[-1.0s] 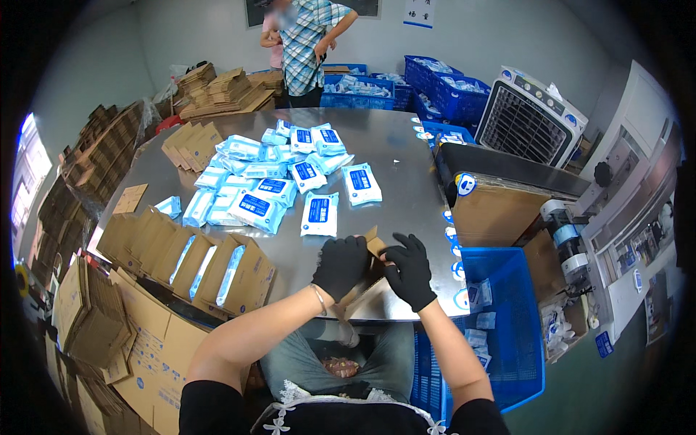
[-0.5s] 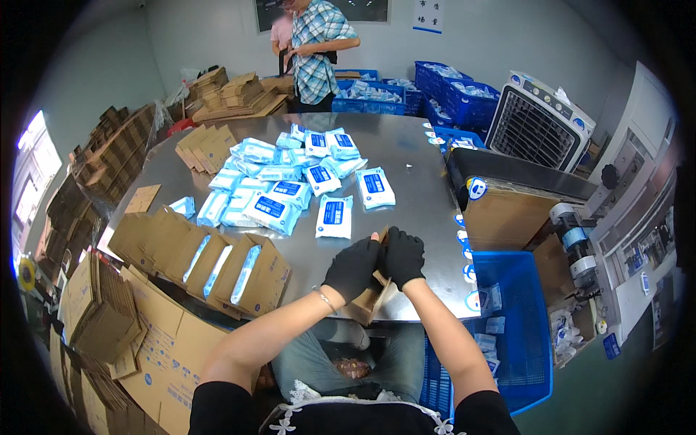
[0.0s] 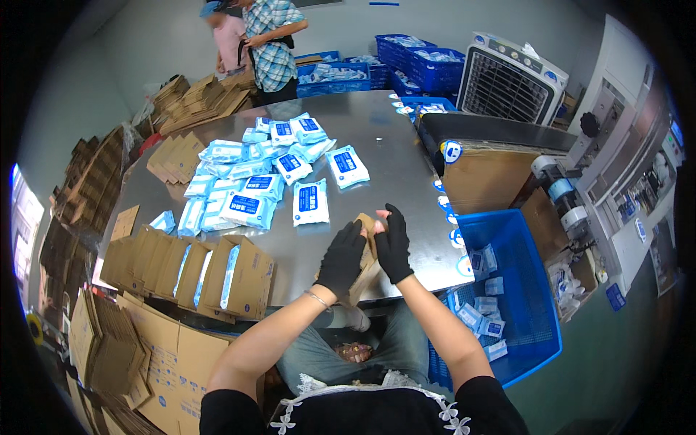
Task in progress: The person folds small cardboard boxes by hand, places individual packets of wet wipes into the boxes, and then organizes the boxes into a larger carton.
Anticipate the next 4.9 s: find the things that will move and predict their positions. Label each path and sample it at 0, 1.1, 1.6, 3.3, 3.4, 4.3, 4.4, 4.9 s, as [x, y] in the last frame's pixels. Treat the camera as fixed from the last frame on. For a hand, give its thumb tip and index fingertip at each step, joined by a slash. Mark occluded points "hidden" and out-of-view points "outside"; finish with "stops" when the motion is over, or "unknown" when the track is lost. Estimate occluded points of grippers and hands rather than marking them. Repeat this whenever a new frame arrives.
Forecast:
small brown cardboard box: [362, 261] [352, 266] [344, 267] [314, 282] [314, 282] [317, 277] [307, 275] [276, 277]
blue and white wet wipes packet: [310, 202] [310, 202] [310, 202] [393, 240] [395, 241] [312, 263] [299, 268] [268, 279]
left hand: [357, 252]/[364, 230] [352, 288]/[336, 237] [338, 283]/[333, 253] [276, 286]/[290, 255] [276, 284]/[291, 253] [290, 263]/[286, 235] [286, 268]/[280, 239] [262, 316]/[235, 288]
right hand: [376, 229]/[380, 215] [356, 275]/[382, 247] [381, 262]/[379, 259] [386, 247]/[403, 233] [388, 247]/[404, 233] [326, 271]/[311, 259] [318, 271]/[301, 259] [300, 285]/[290, 288]

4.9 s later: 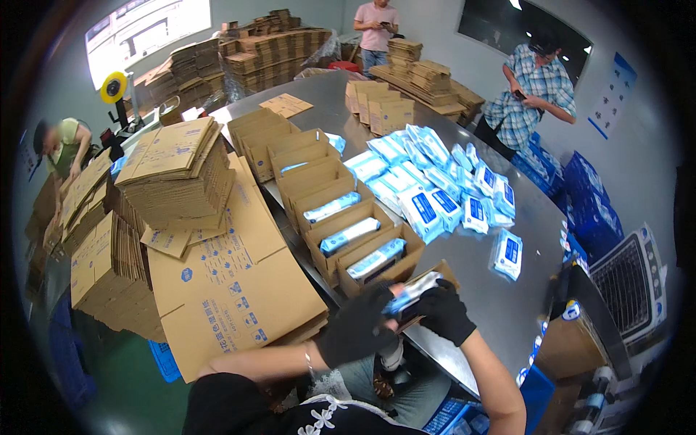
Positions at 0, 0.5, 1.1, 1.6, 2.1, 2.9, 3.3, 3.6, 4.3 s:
small brown cardboard box: [419, 298] [403, 304] [321, 226] [298, 206] [311, 207] stops
blue and white wet wipes packet: [412, 294] [402, 295] [308, 218] [293, 200] [309, 197] stops
open cardboard box with wipes packet: [378, 260] [378, 260] [307, 191] [293, 176] stops
open cardboard box with wipes packet: [349, 236] [353, 242] [291, 171] [282, 156] stops
open cardboard box with wipes packet: [331, 209] [338, 211] [281, 153] [275, 140] stops
open brown cardboard box: [315, 184] [315, 184] [272, 134] [268, 125] stops
open brown cardboard box: [301, 160] [301, 160] [265, 111] [248, 107] [248, 107] hidden hidden hidden hidden
open brown cardboard box: [264, 136] [264, 136] [252, 98] [230, 95] [230, 95] hidden hidden hidden hidden
small brown cardboard box blank: [169, 149] [169, 149] [169, 149] [164, 150] [163, 153] [441, 327] [450, 327] [467, 322] [464, 324]
left hand: [393, 323]/[400, 285] [324, 237]/[331, 217] [281, 196]/[281, 177] [182, 174]/[188, 146] [187, 178]/[194, 165] [475, 291]/[465, 294] [459, 302]/[454, 293] [451, 303]/[458, 296] [467, 299]/[475, 288]
right hand: [423, 318]/[416, 314] [412, 319]/[414, 312] [326, 236]/[316, 216] [312, 218]/[295, 196] [341, 287]/[346, 268] [445, 312]/[454, 290] [462, 313]/[463, 298] [504, 313]/[514, 301] [491, 308]/[490, 306]

